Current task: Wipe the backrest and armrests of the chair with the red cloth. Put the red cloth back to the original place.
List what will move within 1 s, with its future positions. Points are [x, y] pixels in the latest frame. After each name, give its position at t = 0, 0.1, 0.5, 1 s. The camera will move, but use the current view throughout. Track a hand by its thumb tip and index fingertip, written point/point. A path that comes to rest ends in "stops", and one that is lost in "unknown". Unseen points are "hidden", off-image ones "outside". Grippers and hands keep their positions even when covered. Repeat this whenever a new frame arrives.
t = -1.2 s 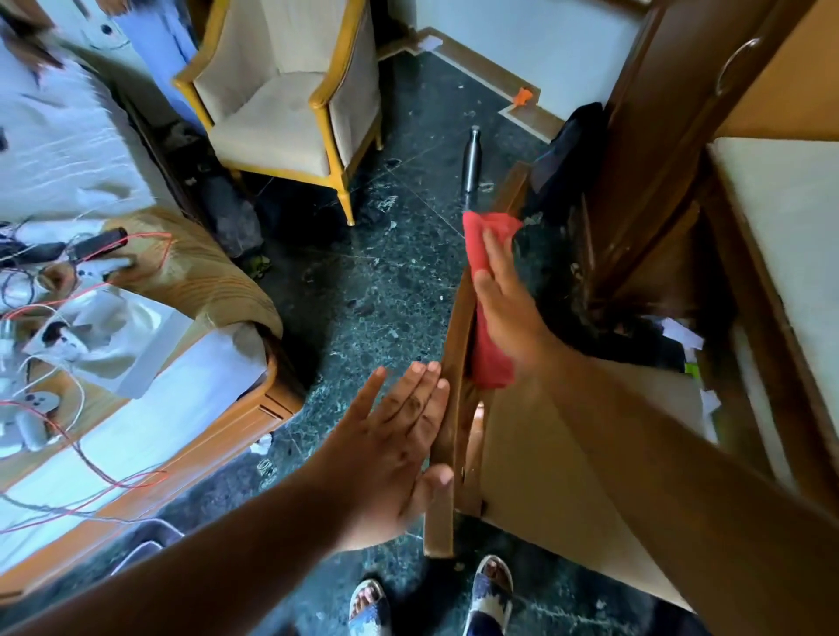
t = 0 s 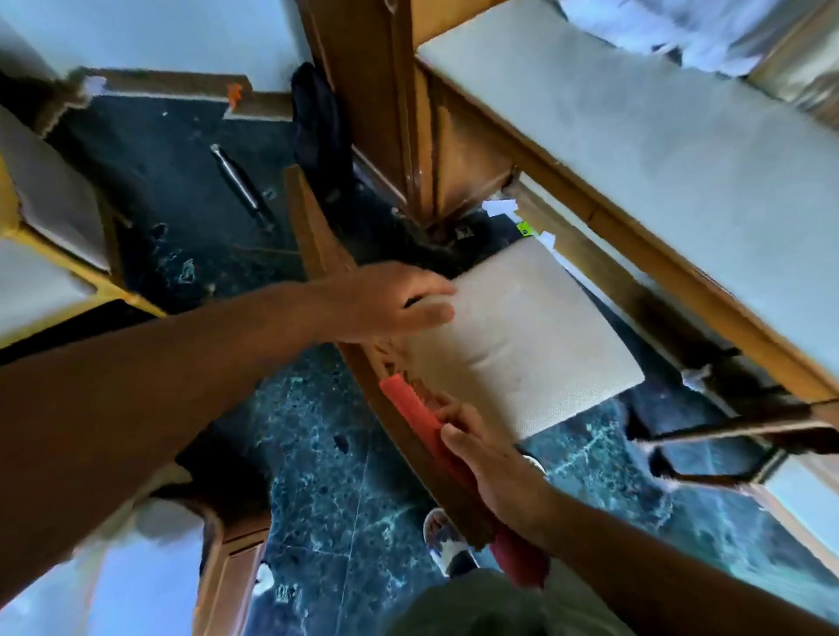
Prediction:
red cloth: [452, 459] [471, 484] [476, 416] outside
left hand: [452, 310]/[453, 278] [458, 426]/[467, 400] [513, 380]/[490, 370] outside
right hand: [438, 424]/[423, 423] [457, 424]/[437, 433] [519, 454]/[537, 452] outside

